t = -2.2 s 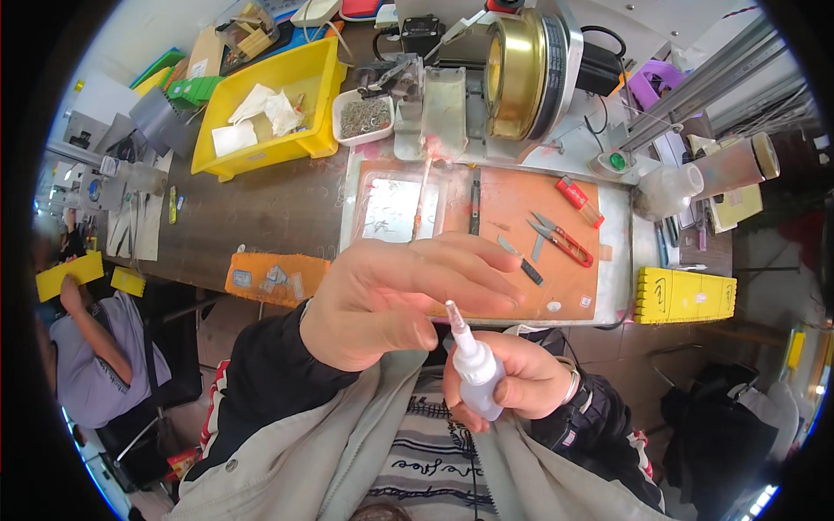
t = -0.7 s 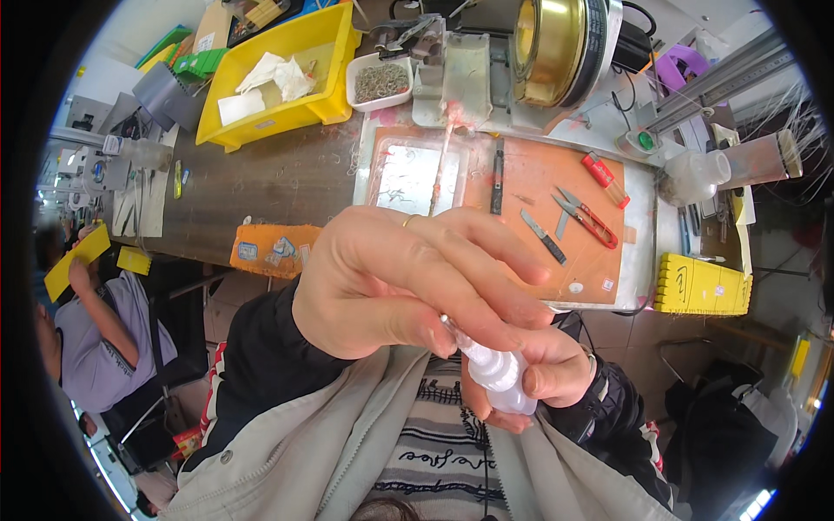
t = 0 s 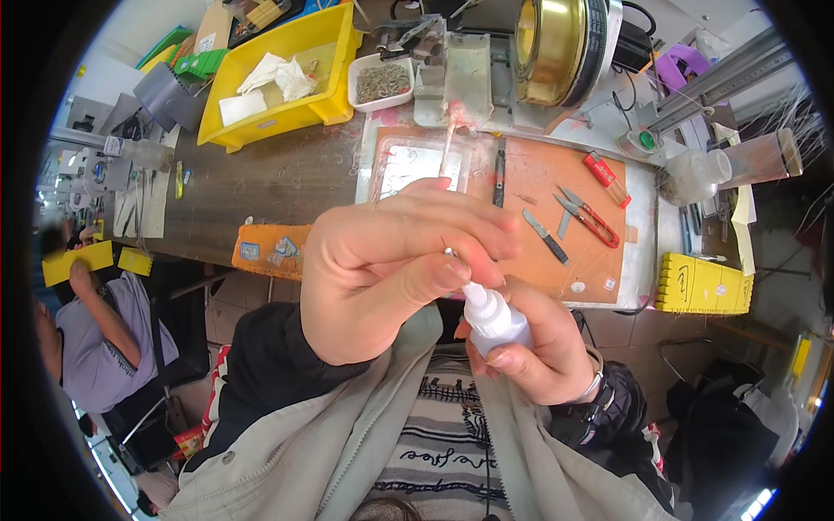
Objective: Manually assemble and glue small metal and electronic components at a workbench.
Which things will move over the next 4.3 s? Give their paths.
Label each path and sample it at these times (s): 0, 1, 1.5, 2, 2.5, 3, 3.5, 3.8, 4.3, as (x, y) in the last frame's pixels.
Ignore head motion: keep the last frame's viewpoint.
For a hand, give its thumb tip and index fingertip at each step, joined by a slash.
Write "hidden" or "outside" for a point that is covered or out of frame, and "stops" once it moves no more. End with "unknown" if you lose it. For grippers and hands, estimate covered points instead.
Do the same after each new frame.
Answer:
small white glue bottle: (494, 324) (494, 323) (504, 293) (506, 300) (518, 300) (532, 306) (537, 311) (546, 306) (573, 308)
clear glue nozzle tip: (455, 262) (446, 252) (432, 223) (424, 212) (396, 191) (386, 248) (373, 294) (288, 193) hidden
left hand: (467, 269)/(466, 293) (444, 261)/(473, 263) (421, 231)/(442, 228) (388, 210)/(456, 193) (358, 179)/(406, 145) (347, 234)/(363, 233) (349, 311)/(343, 278) (267, 196)/(268, 181) (230, 96)/(223, 61)
right hand: (480, 359)/(469, 318) (501, 347)/(460, 330) (478, 328)/(487, 287) (483, 335)/(486, 291) (497, 336)/(494, 294) (510, 341)/(506, 294) (522, 344)/(513, 295) (529, 345)/(520, 298) (564, 334)/(556, 287)

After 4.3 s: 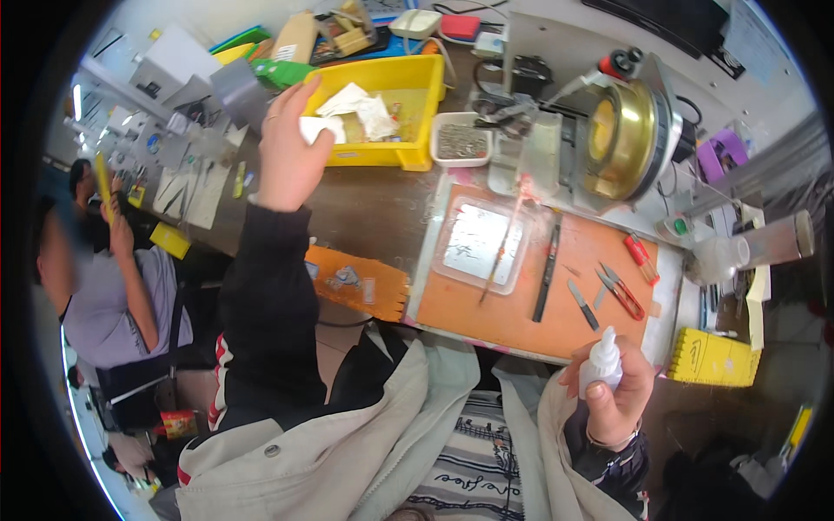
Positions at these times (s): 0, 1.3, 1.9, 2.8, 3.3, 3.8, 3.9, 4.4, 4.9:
small white glue bottle: (602, 366) (630, 350) (617, 379) (604, 387) (598, 384) (595, 382) (593, 380) (579, 380) (580, 372)
clear glue nozzle tip with thin needle: hidden hidden (595, 339) (587, 368) (594, 354) (590, 350) (590, 344) (587, 330) (587, 325)
left hand: (316, 119)/(315, 83) (570, 265)/(574, 262) (584, 330)/(576, 315) (571, 384)/(581, 357) (598, 373)/(607, 345) (594, 366)/(581, 344) (595, 359)/(581, 342) (592, 344)/(579, 343) (597, 322)/(587, 325)
right hand: (594, 386)/(589, 348) (617, 367)/(620, 341) (597, 397)/(605, 364) (577, 395)/(591, 372) (574, 398)/(587, 367) (573, 393)/(587, 365) (565, 395)/(582, 365) (583, 398)/(552, 387) (565, 386)/(558, 360)

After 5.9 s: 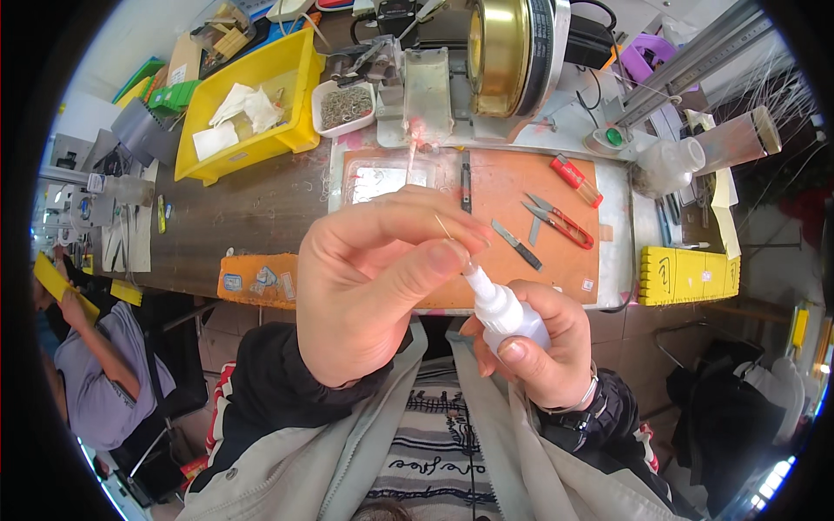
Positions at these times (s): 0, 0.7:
small white glue bottle: (506, 317) (518, 287)
clear glue nozzle tip with thin needle: (461, 257) (467, 236)
left hand: (456, 267)/(469, 246) (521, 316)/(527, 265)
right hand: (497, 348)/(476, 316) (543, 313)/(581, 225)

